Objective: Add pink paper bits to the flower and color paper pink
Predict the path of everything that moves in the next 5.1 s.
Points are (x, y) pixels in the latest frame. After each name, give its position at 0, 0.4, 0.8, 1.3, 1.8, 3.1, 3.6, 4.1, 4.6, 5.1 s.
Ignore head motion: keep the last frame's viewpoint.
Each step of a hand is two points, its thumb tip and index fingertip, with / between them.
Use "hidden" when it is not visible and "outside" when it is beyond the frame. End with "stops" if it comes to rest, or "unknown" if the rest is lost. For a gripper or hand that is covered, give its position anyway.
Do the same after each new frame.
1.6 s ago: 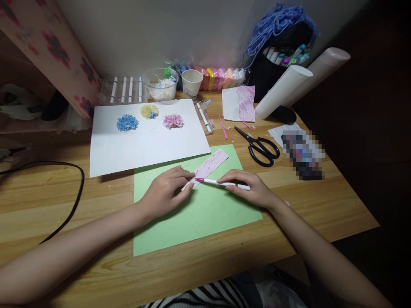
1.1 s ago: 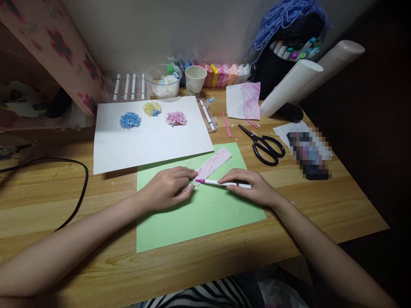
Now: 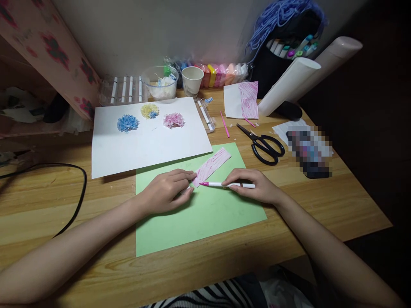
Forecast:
pink marker with white barrel: (227, 185) (230, 182) (228, 174) (225, 183) (216, 189) (266, 120) stops
pale pink tissue strip: (211, 166) (211, 166) (211, 166) (211, 166) (211, 166) (226, 155) (228, 155) (229, 153) (235, 152) (245, 149)
left hand: (191, 192)/(191, 194) (191, 192)/(191, 194) (191, 191)/(192, 193) (191, 184)/(192, 184) (199, 188)/(194, 194) (226, 153)/(222, 156) (224, 155)/(223, 157) (230, 153)/(228, 155) (216, 132)/(214, 136) (237, 134)/(236, 155)
right hand: (231, 187)/(224, 186) (233, 184)/(226, 185) (230, 178)/(223, 176) (228, 185)/(221, 183) (232, 191)/(219, 192) (232, 154)/(232, 156) (237, 152)/(236, 155) (233, 152)/(233, 156) (254, 140)/(254, 146) (264, 147)/(259, 152)

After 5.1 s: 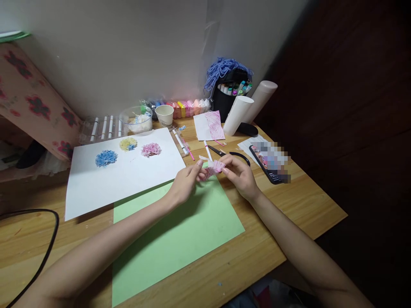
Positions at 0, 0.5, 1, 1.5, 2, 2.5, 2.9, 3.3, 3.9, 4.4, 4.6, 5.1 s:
pale pink tissue strip: (214, 169) (209, 183) (212, 178) (209, 168) (209, 172) (213, 181) (226, 185) (225, 177) (211, 173) (212, 170) (210, 169) (215, 176)
bright pink tissue layer: hidden hidden hidden hidden (199, 150) (193, 149) (185, 146) (193, 158) (196, 155) stops
left hand: (201, 159)/(206, 175) (203, 168)/(209, 173) (211, 171)/(207, 175) (209, 161)/(203, 165) (203, 149)/(194, 153) (193, 142)/(186, 145) (177, 136)/(172, 137) (201, 160)/(198, 150) (217, 181)/(214, 169) (204, 169)/(211, 167) (205, 168)/(207, 174) (217, 175)/(215, 187)
right hand: (222, 168)/(221, 171) (219, 179)/(219, 181) (213, 171)/(220, 167) (210, 174)/(215, 181) (213, 180)/(219, 187) (217, 186)/(211, 188) (237, 187)/(231, 191) (223, 168)/(225, 180) (232, 162)/(220, 184) (228, 176)/(214, 173) (216, 174)/(207, 176) (212, 179)/(214, 182)

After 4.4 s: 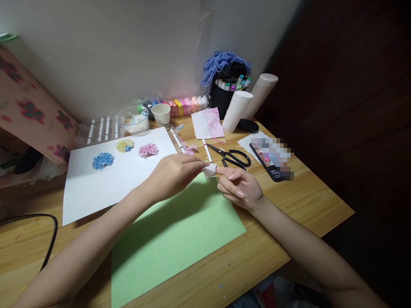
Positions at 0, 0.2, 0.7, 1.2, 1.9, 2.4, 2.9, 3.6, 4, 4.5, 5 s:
pale pink tissue strip: (210, 170) (209, 169) (213, 176) (208, 168) (219, 180) (215, 180) (213, 182) (212, 187) stops
left hand: (201, 170)/(209, 167) (202, 169)/(205, 174) (214, 175)/(213, 188) (193, 153)/(192, 168) (223, 190)/(217, 182) (217, 185)/(216, 185) (217, 176)/(213, 182) (220, 180)/(215, 186) (215, 181)/(215, 185) (214, 183)/(213, 185) (211, 185)/(211, 185)
right hand: (226, 176)/(211, 174) (214, 174)/(204, 176) (210, 180)/(212, 182) (222, 174)/(223, 182) (221, 174)/(221, 183) (218, 178)/(218, 183) (214, 183)/(219, 180) (211, 190)/(217, 184) (212, 187)/(217, 183) (213, 182)/(215, 182) (214, 181)/(215, 182)

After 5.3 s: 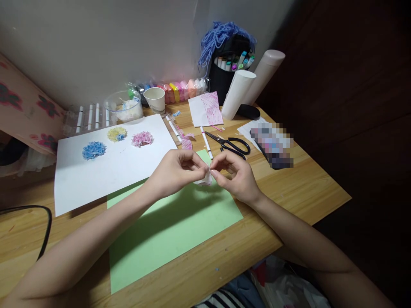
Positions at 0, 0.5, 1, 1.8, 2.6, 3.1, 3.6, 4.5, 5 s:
pale pink tissue strip: (208, 177) (209, 175) (210, 175) (204, 174) (215, 167) (212, 175) (212, 176) (208, 154) (209, 144)
left hand: (206, 174)/(207, 173) (207, 174)/(207, 174) (207, 174)/(207, 176) (212, 158)/(205, 162) (219, 182)/(217, 187) (213, 181)/(207, 188) (210, 179)/(203, 188) (190, 157)/(190, 169) (182, 149)/(183, 162)
right hand: (209, 172)/(213, 170) (211, 169)/(212, 172) (210, 170)/(212, 174) (213, 170)/(215, 168) (217, 175)/(221, 177) (214, 180)/(213, 181) (214, 180)/(213, 182) (229, 148)/(229, 155) (237, 142)/(236, 147)

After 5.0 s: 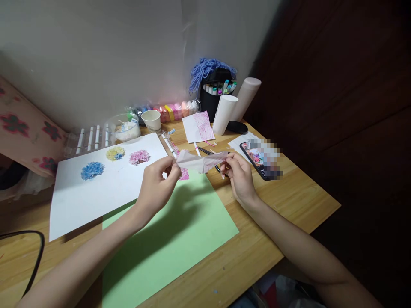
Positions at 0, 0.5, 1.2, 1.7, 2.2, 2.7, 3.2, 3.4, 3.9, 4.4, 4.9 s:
pale pink tissue strip: (200, 162) (194, 173) (196, 163) (194, 154) (184, 150) (184, 159) (187, 181) (176, 174) (187, 174) (201, 171) (197, 168)
thin pink-speckled tissue layer: hidden hidden hidden hidden (227, 152) (263, 144) (208, 151) (201, 152) (183, 154) stops
left hand: (175, 167)/(177, 179) (179, 168)/(181, 180) (170, 162)/(174, 173) (166, 160)/(169, 170) (157, 157)/(161, 166) (158, 157)/(162, 166) (173, 171)/(164, 182) (164, 161)/(154, 173) (168, 155)/(172, 158) (199, 185)/(198, 177) (189, 174)/(190, 176)
right hand: (226, 158)/(226, 163) (208, 166)/(204, 168) (213, 161)/(213, 163) (231, 153)/(231, 157) (242, 149)/(243, 153) (277, 140)/(274, 147) (199, 153)/(204, 155) (192, 158)/(187, 161) (192, 175)/(196, 178) (207, 158)/(209, 164) (200, 172)/(203, 161)

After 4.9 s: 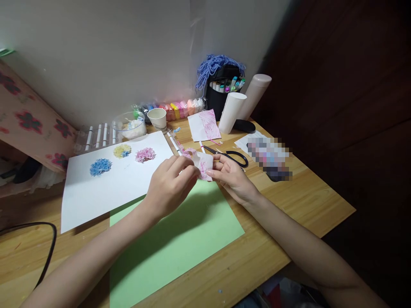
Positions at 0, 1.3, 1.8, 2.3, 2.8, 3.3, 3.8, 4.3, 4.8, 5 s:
pale pink tissue strip: (203, 167) (201, 174) (217, 178) (215, 167) (203, 165) (197, 162) (210, 162) (216, 167) (221, 168) (219, 170)
left hand: (196, 173)/(197, 175) (187, 164)/(186, 166) (181, 151)/(182, 151) (214, 177)/(216, 168) (206, 150)/(203, 158) (191, 137)/(187, 149) (220, 171)/(211, 161) (215, 181)/(210, 161) (213, 189)/(214, 175) (208, 193)/(210, 181)
right hand: (207, 171)/(209, 159) (203, 179)/(203, 170) (223, 179)/(216, 168) (216, 161)/(222, 160) (217, 158)/(213, 154) (214, 167)/(213, 166) (226, 151)/(225, 150) (238, 141)/(239, 139) (254, 131)/(257, 130) (260, 129)/(263, 128)

